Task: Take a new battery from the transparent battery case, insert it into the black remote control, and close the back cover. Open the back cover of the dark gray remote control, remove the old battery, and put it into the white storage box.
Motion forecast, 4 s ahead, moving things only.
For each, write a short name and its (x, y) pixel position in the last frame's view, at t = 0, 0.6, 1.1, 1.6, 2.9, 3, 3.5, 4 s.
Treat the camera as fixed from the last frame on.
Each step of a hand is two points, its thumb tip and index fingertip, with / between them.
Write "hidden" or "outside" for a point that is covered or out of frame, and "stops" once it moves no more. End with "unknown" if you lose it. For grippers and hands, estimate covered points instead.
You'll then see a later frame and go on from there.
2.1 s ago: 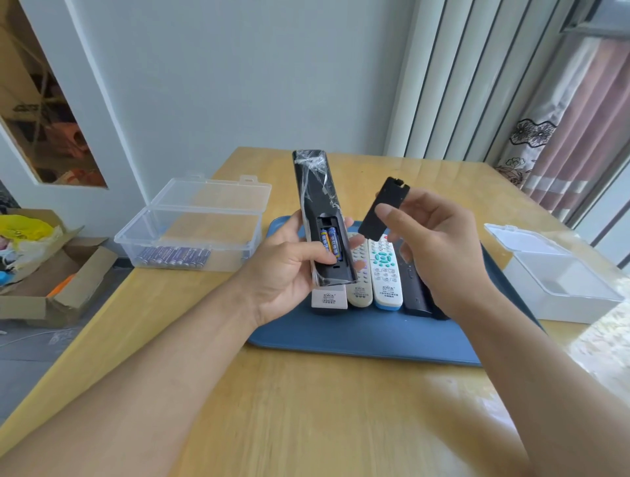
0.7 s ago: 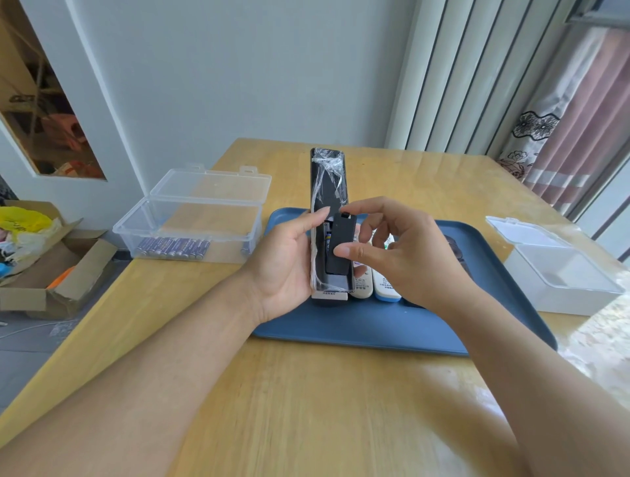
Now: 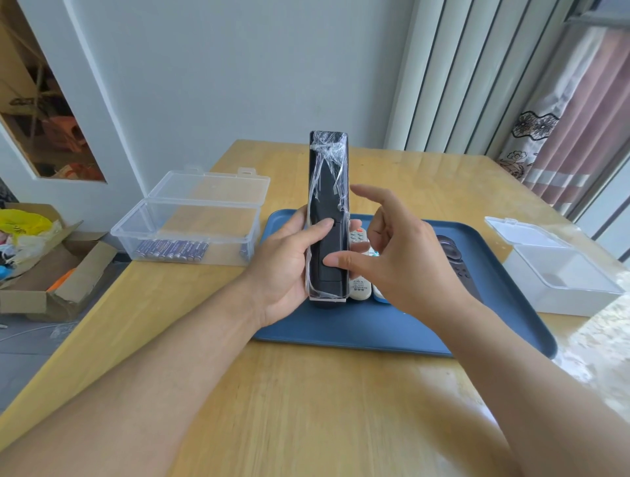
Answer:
black remote in plastic wrap: (329, 216) (315, 212) (298, 249) (292, 247) (287, 231) stops
dark gray remote with white face: (320, 259) (320, 259) (320, 259) (320, 259) (320, 259) (320, 259) (317, 253) (315, 231)
left hand: (332, 222)/(346, 205) (312, 239)/(312, 187) (286, 261)/(296, 232) (307, 251)/(301, 235) (307, 258)/(303, 228) (296, 259)/(299, 222) (287, 260)/(302, 229) (290, 248)/(316, 234)
right hand: (329, 258)/(351, 189) (335, 265)/(327, 237) (313, 295)/(320, 242) (345, 249)/(342, 234) (340, 249)/(352, 222) (309, 284)/(314, 240) (305, 294)/(300, 253) (319, 252)/(307, 234)

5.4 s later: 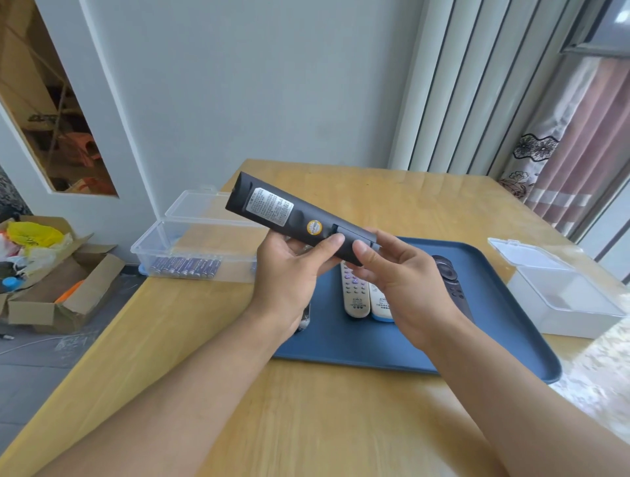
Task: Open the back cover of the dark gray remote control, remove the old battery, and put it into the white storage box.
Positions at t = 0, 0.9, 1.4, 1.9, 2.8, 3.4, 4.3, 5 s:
dark gray remote with white face: (303, 219) (297, 222) (327, 222) (332, 222) (339, 226) (335, 224) (339, 236) (350, 260)
dark gray battery cover: (352, 243) (368, 330) (371, 345) stops
old silver battery: hidden (296, 253) (315, 261) (326, 263) (337, 266) (373, 276) hidden hidden
old silver battery: hidden (305, 253) (324, 262) (333, 264) (328, 267) (324, 269) hidden (332, 291)
left hand: (337, 239)/(326, 226) (297, 211)/(311, 215) (306, 218)/(338, 223) (314, 220)/(347, 225) (325, 226)/(343, 220) (322, 217)/(344, 233) (328, 227)/(350, 240) (336, 245)/(372, 256)
right hand: (356, 246)/(356, 232) (365, 340)/(384, 326) (352, 272)/(364, 274) (325, 278)/(325, 248) (325, 271)/(338, 252) (357, 260)/(337, 252) (338, 285)/(330, 284) (340, 268)/(333, 272)

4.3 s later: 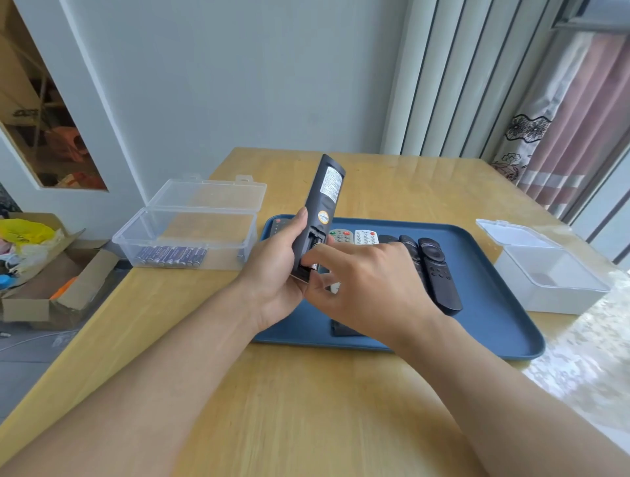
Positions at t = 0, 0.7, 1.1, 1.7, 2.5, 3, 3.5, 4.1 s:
dark gray remote with white face: (318, 217) (331, 241) (329, 243) (337, 227) (389, 236) (385, 235) (357, 234) (340, 230)
old silver battery: hidden (315, 274) (313, 275) (440, 204) hidden hidden hidden hidden
left hand: (310, 210)/(334, 222) (319, 228)/(356, 238) (317, 232)/(355, 245) (312, 220)/(349, 238) (333, 227)/(367, 239) (336, 225)/(367, 233) (330, 223)/(362, 232) (324, 223)/(356, 231)
right hand: (321, 267)/(313, 267) (322, 250)/(316, 255) (309, 289)/(307, 268) (425, 224)/(414, 217) (533, 279)/(528, 276) (545, 281)/(528, 274) (550, 275)/(544, 281) (550, 272)/(552, 263)

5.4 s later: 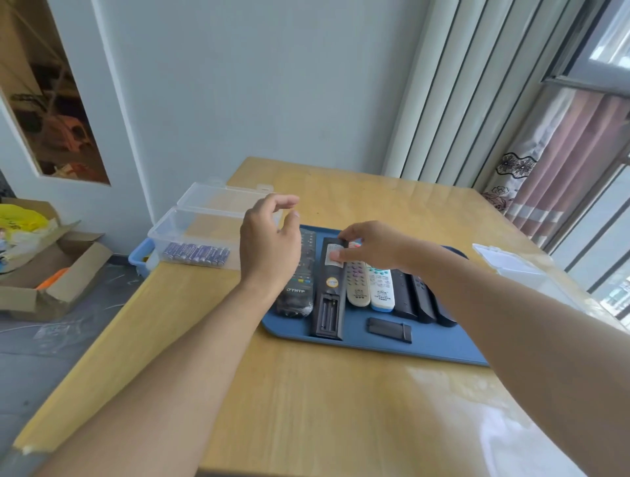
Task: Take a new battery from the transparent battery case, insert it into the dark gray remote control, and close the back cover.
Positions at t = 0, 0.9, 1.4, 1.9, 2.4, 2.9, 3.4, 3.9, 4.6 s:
dark gray remote with white face: (331, 288) (303, 298) (303, 298) (303, 298) (303, 298) (336, 273) (348, 277) (357, 267) (377, 228)
purple battery: hidden hidden hidden hidden (294, 178) (346, 230) (382, 238) (388, 250) (370, 236)
purple battery: hidden hidden hidden hidden (295, 185) (378, 252) (418, 263) (420, 277) hidden
left hand: (291, 212)/(300, 200) (163, 194)/(181, 196) (163, 192)/(187, 200) (168, 191)/(193, 204) (249, 214)/(243, 211) (350, 311)/(322, 288) (342, 313)/(314, 293) (335, 293)/(315, 273) (356, 245)/(371, 238)
right hand: (329, 252)/(337, 241) (232, 227)/(234, 231) (234, 237)/(243, 242) (225, 258)/(242, 244) (294, 176)/(283, 167) (354, 225)/(348, 223) (385, 228)/(385, 235) (391, 235)/(388, 242) (373, 235)/(380, 227)

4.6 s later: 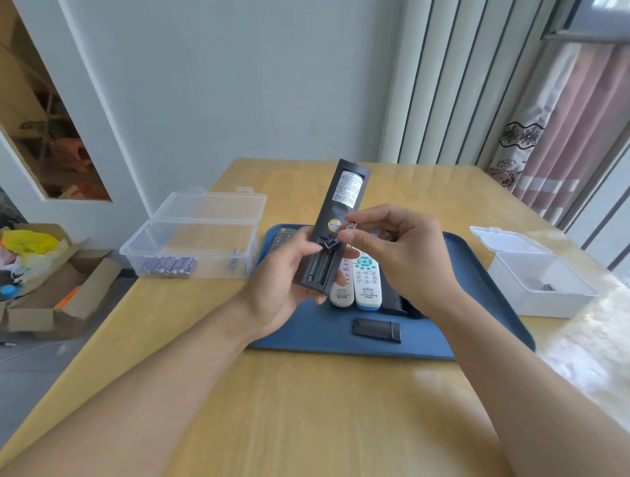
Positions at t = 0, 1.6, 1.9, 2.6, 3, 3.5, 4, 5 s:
dark gray remote with white face: (332, 227) hidden hidden (278, 241) (276, 224) (284, 221) (284, 221) (275, 213)
purple battery: (340, 234) hidden hidden (307, 266) (296, 260) (297, 257) (296, 257) (292, 250)
purple battery: hidden (211, 248) (206, 267) stops
purple battery: hidden (242, 265) (242, 265) (238, 186) (330, 220) (332, 236) (328, 236) (304, 249)
right hand: (342, 233)/(350, 223) (222, 241)/(207, 262) unknown

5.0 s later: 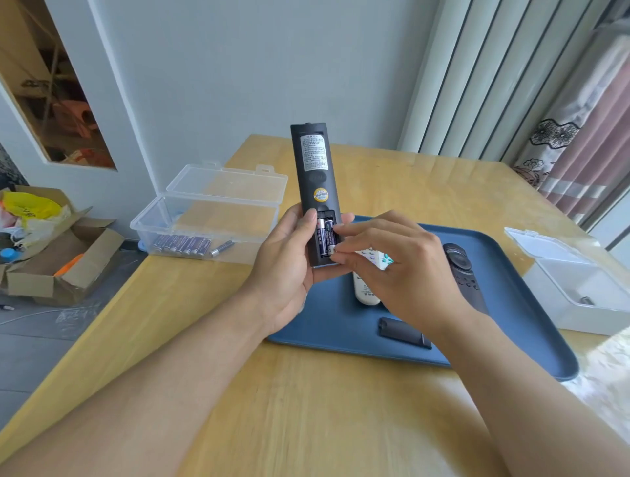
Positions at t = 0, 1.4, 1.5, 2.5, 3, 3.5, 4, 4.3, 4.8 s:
dark gray remote with white face: (318, 196) (311, 207) (302, 201) (295, 197) (291, 206) (291, 204) (362, 232) (332, 259) (332, 263)
dark gray battery cover: (404, 332) (382, 300) (373, 231) (326, 235) (322, 244) (332, 230) hidden hidden hidden
purple battery: (322, 238) (331, 246) (326, 243) hidden hidden hidden hidden hidden hidden
left hand: (312, 213)/(332, 200) (349, 237)/(328, 213) (337, 227)/(321, 207) (330, 224)/(298, 181) (314, 218)/(236, 149) (277, 189)/(243, 161) (305, 250)/(323, 198) (294, 256)/(313, 208) (327, 253)/(337, 237)
right hand: (342, 250)/(341, 246) (387, 318)/(397, 303) (371, 243)/(381, 237) (339, 246)/(328, 239) (338, 253)/(327, 246) (351, 236)/(347, 233) (353, 241)/(355, 219) (327, 296)/(316, 280) (344, 277)/(340, 263)

